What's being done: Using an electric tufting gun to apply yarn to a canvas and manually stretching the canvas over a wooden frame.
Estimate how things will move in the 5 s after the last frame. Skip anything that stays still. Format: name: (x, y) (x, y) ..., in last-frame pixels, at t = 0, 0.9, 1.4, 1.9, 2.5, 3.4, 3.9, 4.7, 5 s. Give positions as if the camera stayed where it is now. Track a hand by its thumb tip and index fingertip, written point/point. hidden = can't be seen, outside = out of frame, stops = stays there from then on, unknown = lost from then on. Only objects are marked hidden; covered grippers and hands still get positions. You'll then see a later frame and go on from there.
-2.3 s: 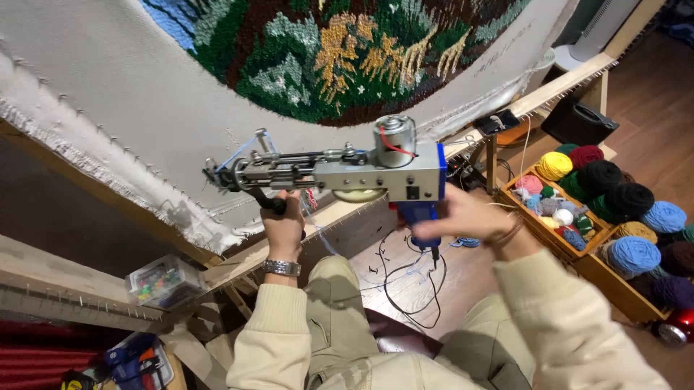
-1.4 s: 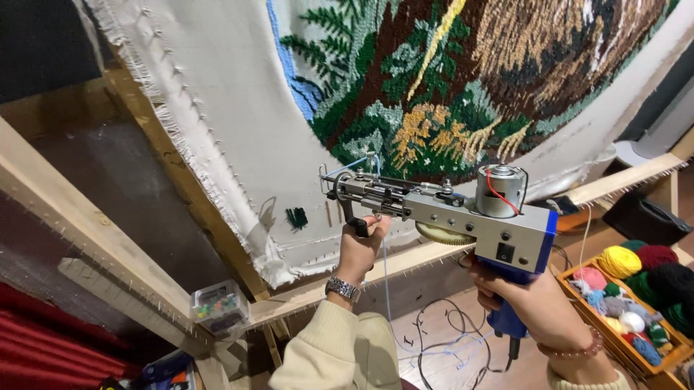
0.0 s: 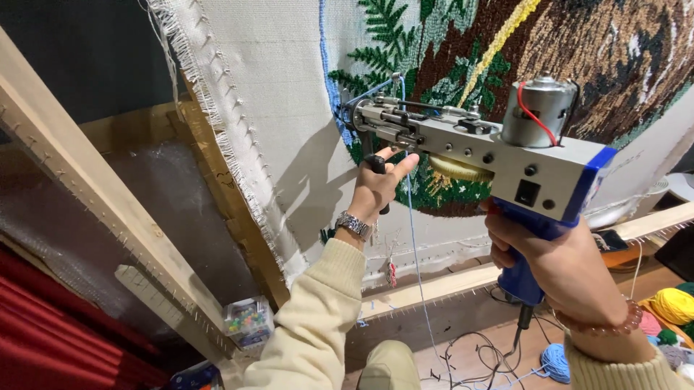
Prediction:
silver and blue electric tufting gun: (493, 157) (450, 151) (455, 144) (453, 131) (483, 140) (551, 157) (551, 163) (557, 166) (555, 169)
left hand: (413, 156)/(400, 147) (394, 144)/(379, 155) (396, 138)/(374, 146) (397, 127)/(395, 126) (404, 144)/(418, 144) (338, 111)/(328, 99) (328, 103)/(330, 103) (335, 116)/(333, 111) (354, 139)/(353, 139)
right hand: (486, 219)/(495, 201) (438, 203)/(445, 203) (441, 196)/(441, 195) (437, 188)/(447, 186) (474, 200)/(480, 186) (542, 226)/(531, 211) (546, 234)/(534, 216) (552, 240)/(536, 222) (551, 243)/(534, 224)

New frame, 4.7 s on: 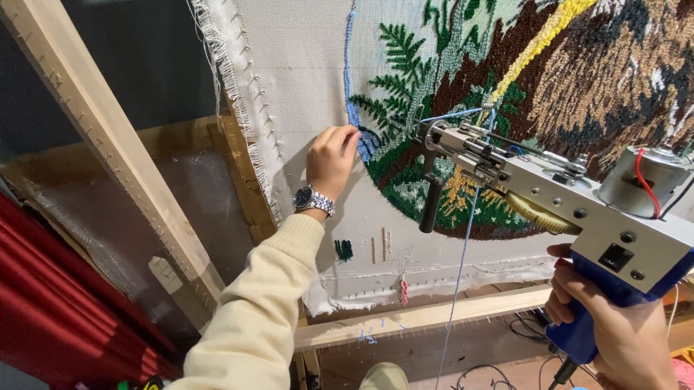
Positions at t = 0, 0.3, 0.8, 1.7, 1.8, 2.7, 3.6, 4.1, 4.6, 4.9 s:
silver and blue electric tufting gun: (569, 195) (568, 198) (567, 204) (560, 215) (561, 216) (559, 224) (542, 215) (530, 209) (497, 192) (491, 188)
left hand: (358, 136)/(357, 132) (374, 158)/(373, 158) (356, 110)/(347, 90) (349, 102)/(350, 92) (348, 100)/(349, 92) (344, 110)/(344, 97) (447, 215)/(453, 220) (445, 209)/(444, 206) (433, 190)/(430, 195) (429, 190)/(427, 192)
right hand: (562, 268)/(547, 250) (562, 272)/(546, 252) (559, 272)/(545, 256) (557, 281)/(543, 264) (558, 281)/(544, 264) (560, 289)/(545, 272) (539, 279)/(528, 257) (529, 269)/(517, 250) (497, 250)/(503, 224) (492, 247)/(498, 218)

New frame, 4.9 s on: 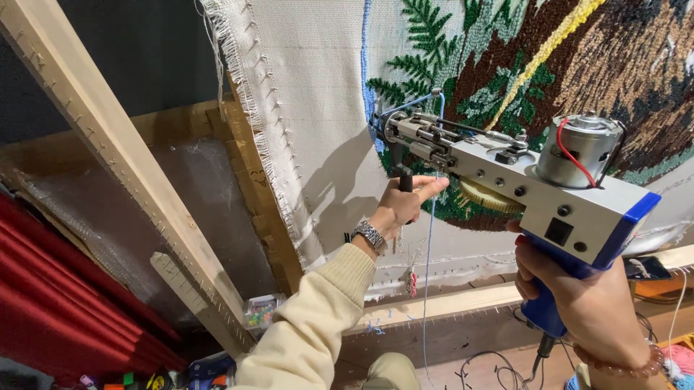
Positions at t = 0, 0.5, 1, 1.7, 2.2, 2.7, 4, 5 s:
silver and blue electric tufting gun: (515, 180) (492, 171) (471, 161) (477, 153) (474, 152) (482, 145) (530, 178) (474, 161)
left hand: (446, 181)/(442, 183) (438, 169)/(435, 171) (426, 161)/(424, 163) (428, 155)/(424, 158) (425, 153)/(421, 153) (425, 149)/(429, 146) (448, 194)/(454, 193) (426, 166)/(428, 162)
right hand: (520, 244)/(526, 212) (490, 236)/(493, 224) (471, 218)/(479, 222) (471, 213)/(473, 210) (469, 207)/(478, 210) (473, 203)/(471, 197) (530, 242)/(530, 223) (472, 218)/(481, 223)

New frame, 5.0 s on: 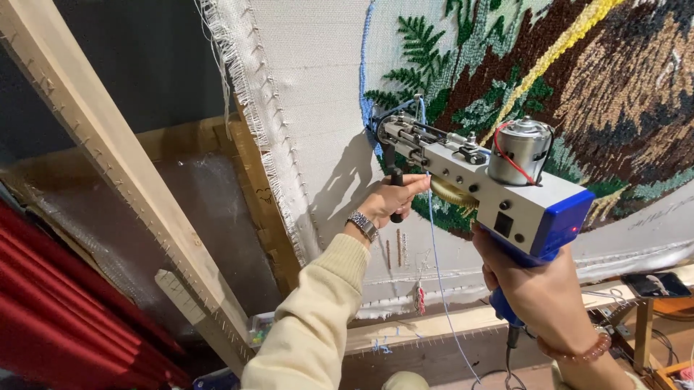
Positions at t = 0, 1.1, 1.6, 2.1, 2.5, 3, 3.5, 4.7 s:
silver and blue electric tufting gun: (477, 179) (486, 165) (550, 184) (583, 188) (557, 195) (534, 193) (485, 179) (491, 157)
left hand: (429, 182)/(432, 179) (429, 165)/(435, 162) (458, 192)/(475, 183) (474, 200)/(473, 208) (461, 205)/(472, 208) (452, 212)/(463, 207) (434, 178)/(441, 186) (425, 154)/(433, 155)
right hand: (477, 238)/(485, 243) (482, 221)/(484, 217) (551, 251)/(536, 234) (578, 258)/(561, 235) (556, 264)/(546, 249) (539, 258)/(540, 232) (483, 239)/(482, 234) (484, 220)/(492, 222)

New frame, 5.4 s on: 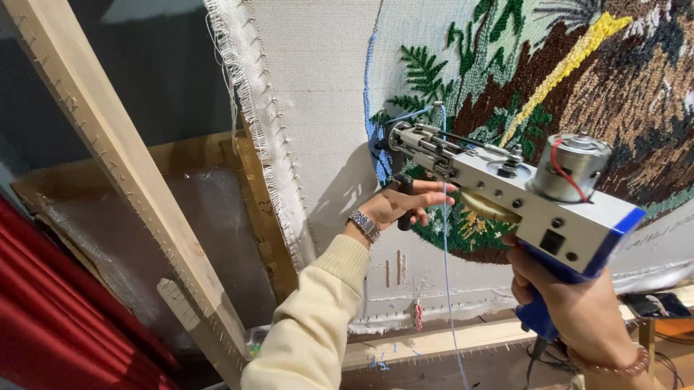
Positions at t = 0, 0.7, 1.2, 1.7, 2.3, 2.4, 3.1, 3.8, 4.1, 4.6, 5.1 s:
silver and blue electric tufting gun: (515, 193) (594, 250) (553, 333) (474, 372) (446, 360) (446, 357) (444, 357) (433, 342) stops
left hand: (443, 198)/(455, 189) (502, 254)/(509, 247) (461, 325)/(454, 339) (431, 378)/(438, 387) (411, 358)/(420, 379) (410, 355)/(418, 378) (407, 372)/(405, 384) (437, 175)/(403, 125) (429, 162)/(405, 111) (394, 162)/(360, 109) (380, 155)/(347, 104)
right hand: (510, 255)/(510, 239) (674, 324)/(601, 300) (573, 383)/(572, 365) (498, 389)/(507, 373) (470, 359)/(478, 347) (468, 357)/(478, 347) (466, 355)/(482, 336) (490, 275)/(493, 275) (486, 203)/(506, 175) (447, 158)/(482, 108) (446, 158)/(485, 107)

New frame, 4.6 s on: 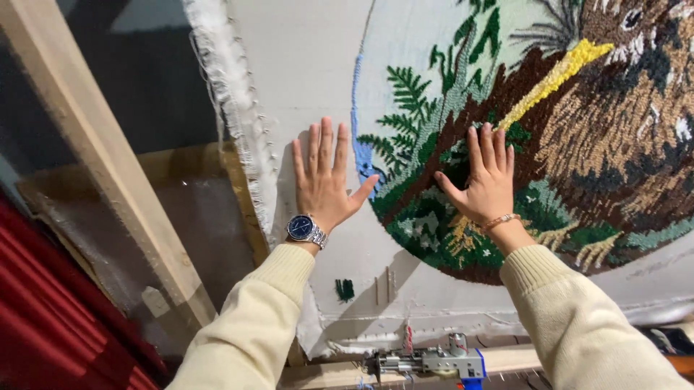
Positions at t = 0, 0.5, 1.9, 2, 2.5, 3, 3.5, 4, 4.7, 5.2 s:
white canvas with tufted bird design: (445, 168) (445, 168) (402, 220) (403, 218) (388, 206) (393, 204) (386, 195) (379, 189) (380, 211) (396, 213)
left hand: (379, 178)/(346, 126) (367, 171)/(336, 121) (291, 221)/(284, 227) (289, 222)/(283, 228) (295, 221)/(287, 228) (295, 212)/(291, 221) (281, 209)/(281, 206) (274, 208)/(273, 211) (292, 227)/(286, 232) (305, 233)/(300, 239)
right hand: (435, 176)/(469, 129) (432, 177)/(470, 128) (349, 264)/(341, 238) (344, 269)/(339, 242) (310, 252)/(311, 223) (306, 232)/(303, 208) (309, 232)/(300, 208) (311, 236)/(302, 212) (308, 239)/(294, 215) (309, 249)/(303, 223)

